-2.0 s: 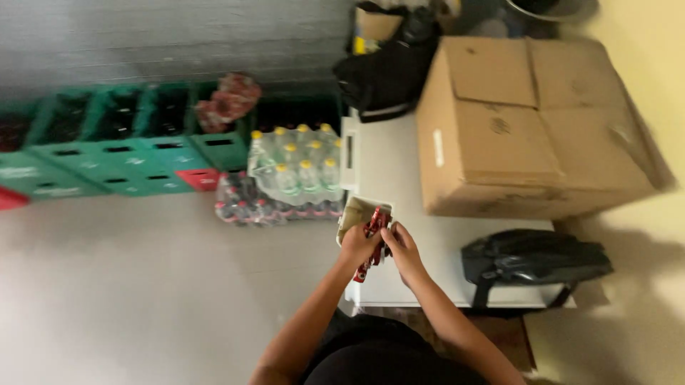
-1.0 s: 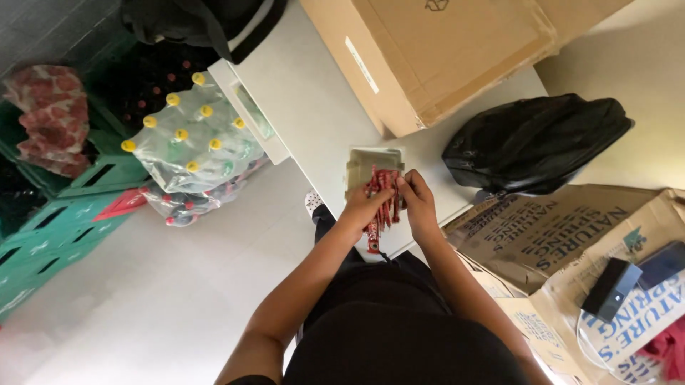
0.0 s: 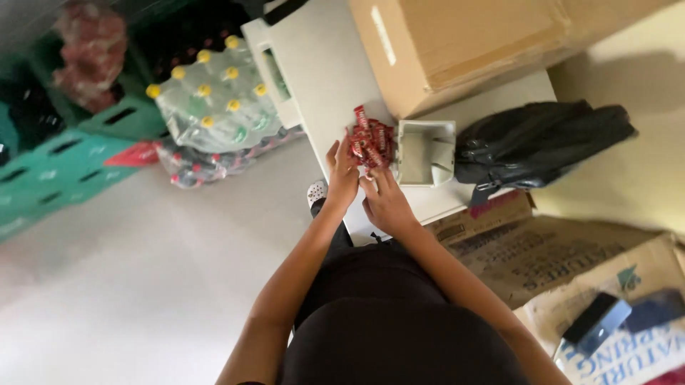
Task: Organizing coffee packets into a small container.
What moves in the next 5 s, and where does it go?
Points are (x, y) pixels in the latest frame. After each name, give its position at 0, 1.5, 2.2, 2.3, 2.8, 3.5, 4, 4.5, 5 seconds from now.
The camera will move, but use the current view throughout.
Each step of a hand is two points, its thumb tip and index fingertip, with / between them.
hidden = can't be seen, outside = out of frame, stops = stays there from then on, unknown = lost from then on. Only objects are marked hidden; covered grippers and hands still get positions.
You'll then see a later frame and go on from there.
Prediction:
red Nescafe coffee packet: hidden (372, 210) (317, 248) (309, 265) (290, 357) outside outside outside outside
left hand: (352, 169)/(343, 138) (368, 216)/(365, 212) (319, 253)/(312, 251) (303, 269)/(298, 266) (285, 368)/(281, 359) outside outside outside outside
right hand: (368, 198)/(361, 180) (380, 203)/(382, 196) (335, 251)/(332, 246) (313, 262)/(317, 263) (298, 355)/(303, 356) outside outside outside outside

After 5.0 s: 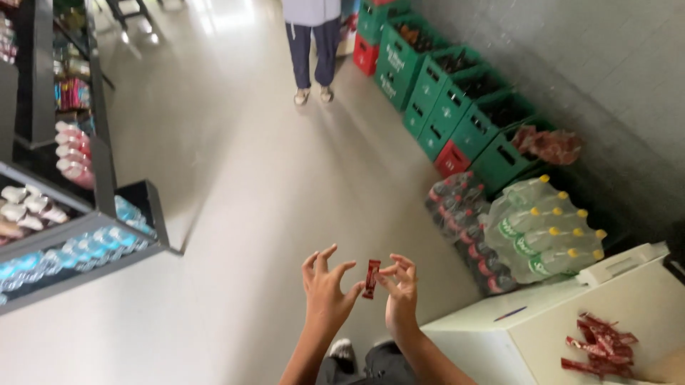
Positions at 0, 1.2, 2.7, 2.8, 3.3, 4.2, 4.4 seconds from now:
red Nescafe coffee packet: (371, 279) outside hidden hidden hidden hidden hidden
red Nescafe coffee packet: hidden hidden hidden hidden (654, 317) (455, 244) (427, 248)
red Nescafe coffee packet: hidden hidden hidden hidden (637, 307) (436, 242) (406, 252)
left hand: (361, 288)/(351, 264) (612, 381)/(611, 373) (614, 342)/(623, 349) (629, 345)/(638, 347) (635, 319)/(627, 306) (444, 254)/(442, 249) (414, 264)/(412, 262)
right hand: (380, 275)/(382, 278) outside outside outside (657, 325)/(672, 329) (469, 236)/(464, 237) (443, 239)/(436, 235)

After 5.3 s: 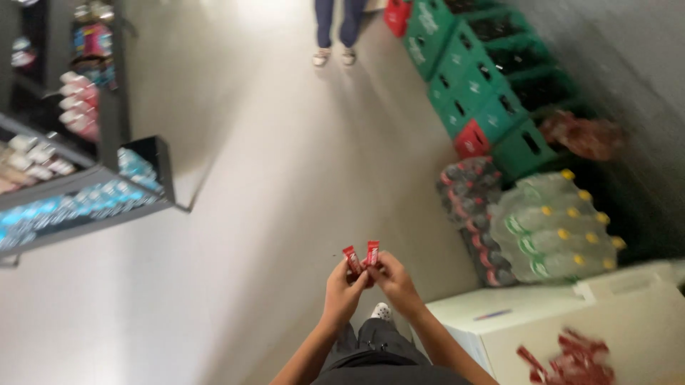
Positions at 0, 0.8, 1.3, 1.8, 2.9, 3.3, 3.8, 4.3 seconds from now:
red Nescafe coffee packet: (372, 255) outside outside outside outside stops
red Nescafe coffee packet: (352, 261) outside outside outside outside outside stops
left hand: (364, 271)/(363, 265) outside outside outside outside (586, 368)/(586, 363) (584, 366)/(602, 379) outside
right hand: (369, 269)/(367, 266) outside outside outside outside outside outside outside

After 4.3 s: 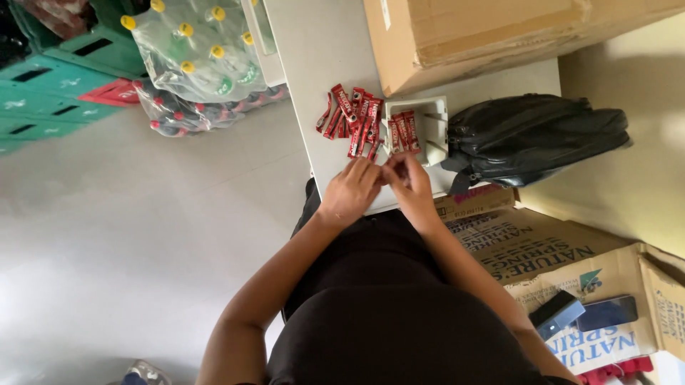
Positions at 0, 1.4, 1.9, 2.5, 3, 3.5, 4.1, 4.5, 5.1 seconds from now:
red Nescafe coffee packet: (383, 171) (429, 136) (422, 129) (425, 132) (416, 123) (416, 127) (416, 132) (416, 132) hidden
red Nescafe coffee packet: hidden hidden hidden hidden hidden hidden (320, 121) (291, 153) (260, 307)
left hand: (380, 180)/(376, 172) (407, 179)/(418, 152) (395, 179)/(407, 154) (402, 167)/(419, 138) (397, 170)/(405, 145) (399, 186)/(408, 171) (313, 123)/(308, 113) (278, 159)/(277, 155) (262, 321)/(257, 320)
right hand: (382, 171)/(385, 168) (425, 165)/(428, 152) (415, 166)/(416, 144) (414, 157)/(419, 131) (407, 137)/(406, 118) (400, 118)/(392, 109) (335, 108)/(310, 81) (302, 148)/(301, 145) (267, 294)/(264, 293)

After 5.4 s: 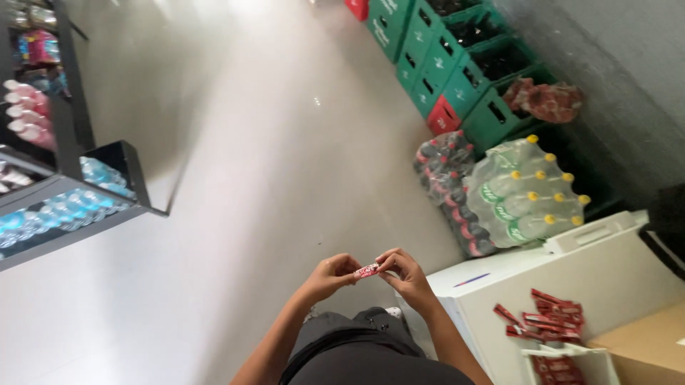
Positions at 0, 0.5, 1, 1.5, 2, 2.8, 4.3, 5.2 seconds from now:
red Nescafe coffee packet: (367, 271) (289, 290) (274, 295) (422, 307) (479, 307) (509, 299) (528, 347) (576, 361)
red Nescafe coffee packet: (506, 314) (506, 314) (506, 314) (506, 314) (502, 316) (514, 298) outside (590, 378)
left hand: (359, 276)/(358, 269) (278, 293)/(278, 290) (269, 302)/(268, 295) (418, 304)/(417, 299) (480, 307)/(480, 293) (513, 302)/(507, 301) (537, 345)/(534, 342) (577, 361)/(585, 360)
right hand: (380, 274)/(381, 272) (304, 284)/(304, 284) (287, 290)/(284, 289) (444, 308)/(445, 310) (511, 323)/(518, 312) (520, 314)/(528, 310) outside outside/(573, 376)

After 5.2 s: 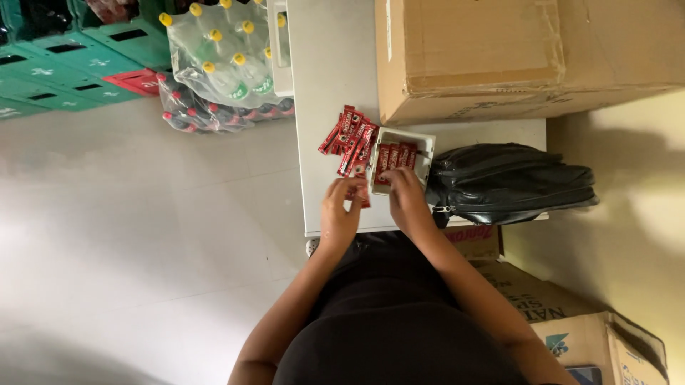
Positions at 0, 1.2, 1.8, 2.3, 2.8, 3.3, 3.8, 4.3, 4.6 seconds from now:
red Nescafe coffee packet: (362, 191) (393, 164) hidden hidden hidden hidden hidden hidden hidden
small bunch of red coffee packets: hidden hidden hidden hidden (338, 140) (280, 205) (233, 316) (208, 355) (202, 349)
red Nescafe coffee packet: hidden hidden hidden hidden hidden hidden (240, 301) (212, 338) (209, 327)
left hand: (362, 191)/(363, 181) (363, 182)/(356, 178) (343, 117)/(324, 109) (349, 139)/(336, 119) (340, 138)/(332, 130) (278, 200)/(280, 193) (230, 312)/(228, 300) (197, 346)/(213, 333) (209, 333)/(211, 327)
right hand: (393, 188)/(386, 176) (393, 188)/(393, 174) (349, 151)/(349, 147) (341, 140)/(340, 139) (343, 144)/(341, 144) (287, 215)/(283, 199) (238, 309)/(233, 304) (216, 340)/(206, 352) (228, 321)/(212, 331)

